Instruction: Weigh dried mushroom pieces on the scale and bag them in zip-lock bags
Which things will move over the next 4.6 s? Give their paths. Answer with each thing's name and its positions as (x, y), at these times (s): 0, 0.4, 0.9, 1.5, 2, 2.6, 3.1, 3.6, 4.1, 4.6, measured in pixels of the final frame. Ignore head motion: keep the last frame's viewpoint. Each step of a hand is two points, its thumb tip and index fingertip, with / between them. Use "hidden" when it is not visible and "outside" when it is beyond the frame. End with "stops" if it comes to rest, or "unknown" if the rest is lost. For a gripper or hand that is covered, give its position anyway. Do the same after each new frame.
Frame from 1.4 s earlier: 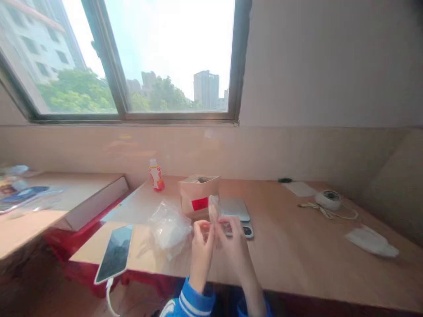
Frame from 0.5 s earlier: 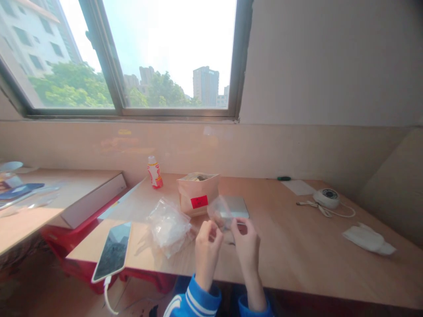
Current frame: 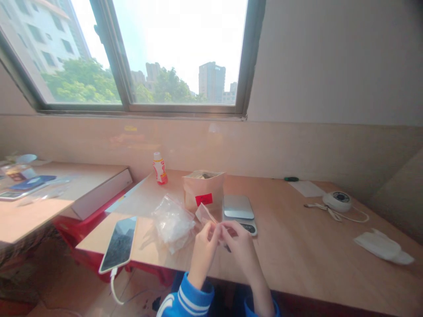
clear zip-lock bag: (208, 219) (212, 220) (238, 225) (231, 223) (235, 225) (229, 222) (232, 225) (226, 220) (223, 220) (206, 218)
pale mushroom piece with dark stem: hidden hidden hidden hidden hidden hidden hidden (236, 235) (235, 233) (216, 229)
brown dried mushroom pieces: hidden hidden hidden hidden hidden hidden hidden (239, 212) (243, 209) (236, 202)
left hand: (221, 227)/(222, 238) (223, 229)/(221, 242) (215, 225)/(218, 242) (213, 226)/(227, 219) (226, 227)/(231, 221) (221, 223)/(226, 219) (234, 239)/(231, 225) (228, 233)/(229, 221) (227, 235)/(230, 222) (209, 230)/(213, 219)
right hand: (221, 227)/(217, 229) (225, 225)/(224, 229) (264, 217)/(262, 219) (250, 214)/(245, 217) (243, 230)/(237, 223) (234, 225)/(233, 216) (240, 225)/(237, 217) (247, 217)/(245, 209) (247, 218)/(247, 213) (237, 211)/(238, 206)

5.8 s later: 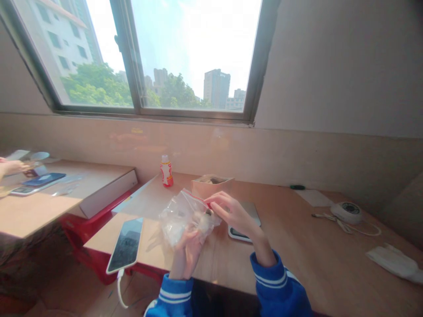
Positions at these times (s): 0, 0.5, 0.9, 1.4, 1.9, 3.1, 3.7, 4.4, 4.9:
clear zip-lock bag: (197, 216) (197, 216) (192, 214) (199, 212) (204, 215) (184, 215) (205, 235) (200, 241) (173, 220)
brown paper pouch with red label: (211, 191) (211, 191) (211, 191) (211, 191) (211, 191) (211, 191) (211, 191) (216, 216) (216, 216)
pale mushroom piece with dark stem: (207, 218) (228, 176) (216, 180) hidden hidden hidden hidden hidden hidden
left hand: (198, 227)/(198, 210) (198, 225)/(199, 214) (195, 225)/(195, 214) (199, 224)/(199, 210) (206, 227)/(208, 213) (189, 225)/(187, 213) (195, 226)/(197, 221) (194, 228)/(183, 216) (165, 215)/(150, 210)
right hand: (213, 203)/(204, 203) (236, 176)/(234, 171) (228, 179)/(222, 173) (221, 182)/(216, 178) (211, 219)/(211, 219) (217, 185)/(212, 179) (218, 224)/(215, 229) (221, 226)/(217, 229) (227, 223)/(216, 238)

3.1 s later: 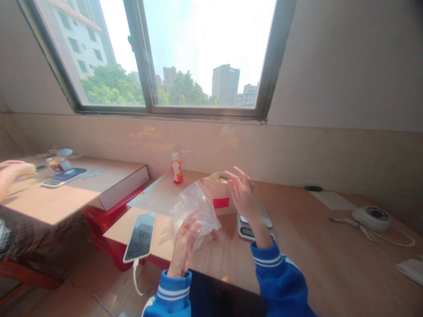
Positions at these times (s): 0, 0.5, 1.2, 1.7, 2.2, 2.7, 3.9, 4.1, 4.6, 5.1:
clear zip-lock bag: (196, 211) (216, 231) (211, 237) (184, 215) (187, 218) stops
brown paper pouch with red label: (219, 195) (219, 195) (231, 216) (229, 215) (226, 212) (217, 201) stops
left hand: (200, 221)/(197, 209) (206, 222)/(208, 218) (206, 225)/(194, 212) (176, 210)/(162, 204) (199, 224)/(200, 214) (198, 230)/(198, 224) (201, 225)/(199, 218) (199, 222)/(199, 217) (201, 216)/(203, 213) (203, 217)/(204, 213)
right hand: (229, 182)/(223, 176) (229, 222)/(226, 226) (232, 224)/(227, 227) (239, 221)/(227, 235) (240, 221)/(227, 234) (218, 225)/(217, 237) (311, 259)/(309, 254) (316, 259)/(312, 254) (240, 232)/(233, 228) (216, 218)/(220, 220)

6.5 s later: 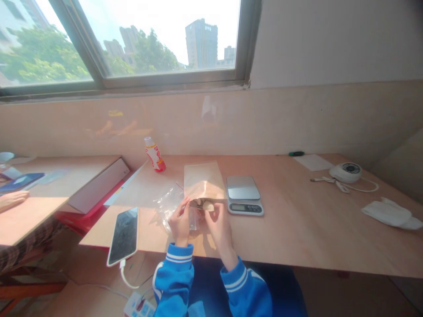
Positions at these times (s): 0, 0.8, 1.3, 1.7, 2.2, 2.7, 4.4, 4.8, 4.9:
pale mushroom piece with dark stem: (208, 206) (282, 206) (285, 208) (284, 203) (282, 206) (283, 206) (246, 184) stops
right hand: (210, 211)/(213, 208) (278, 207)/(275, 200) (260, 211)/(250, 209) (273, 210)/(269, 201) (280, 212)/(281, 203) (279, 212)/(281, 203) (202, 208)/(202, 207) stops

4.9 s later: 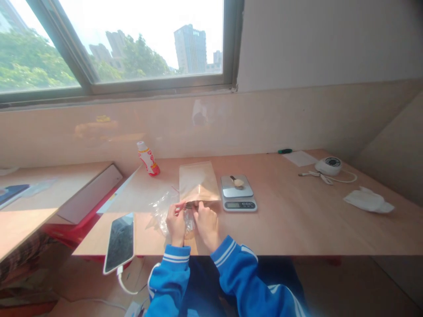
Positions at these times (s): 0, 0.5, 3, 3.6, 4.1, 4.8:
brown dried mushroom pieces: hidden (202, 204) (228, 184) stops
flat tan mushroom slice: hidden hidden (199, 212) (243, 187) stops
left hand: (183, 206)/(184, 204) (183, 205)/(183, 204) (183, 206)/(183, 204) (183, 206)/(182, 205) (182, 207)/(181, 205) (178, 197)/(179, 193)
right hand: (196, 208)/(198, 207) (209, 209)/(207, 204) (201, 215)/(203, 214) (247, 191)/(248, 190) (266, 202)/(262, 202) (263, 203)/(258, 205)

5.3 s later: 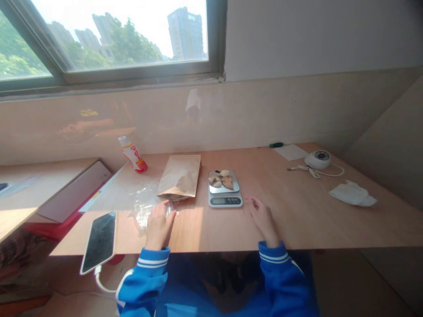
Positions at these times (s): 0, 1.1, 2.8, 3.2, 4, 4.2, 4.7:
clear zip-lock bag: (151, 210) (210, 192) (194, 199) stops
brown dried mushroom pieces: (215, 181) (215, 181) (215, 181) (213, 179) (249, 167) (228, 174) hidden
flat tan mushroom slice: (227, 182) (227, 182) (213, 170) (193, 198) stops
left hand: (175, 211)/(171, 203) (215, 216)/(210, 196) (197, 204)/(192, 199) stops
right hand: (249, 200)/(245, 201) (216, 201)/(211, 197) (226, 174)/(227, 166) (216, 185)/(212, 180) (258, 170)/(253, 171) (238, 171)/(234, 175) (221, 177)/(220, 169)

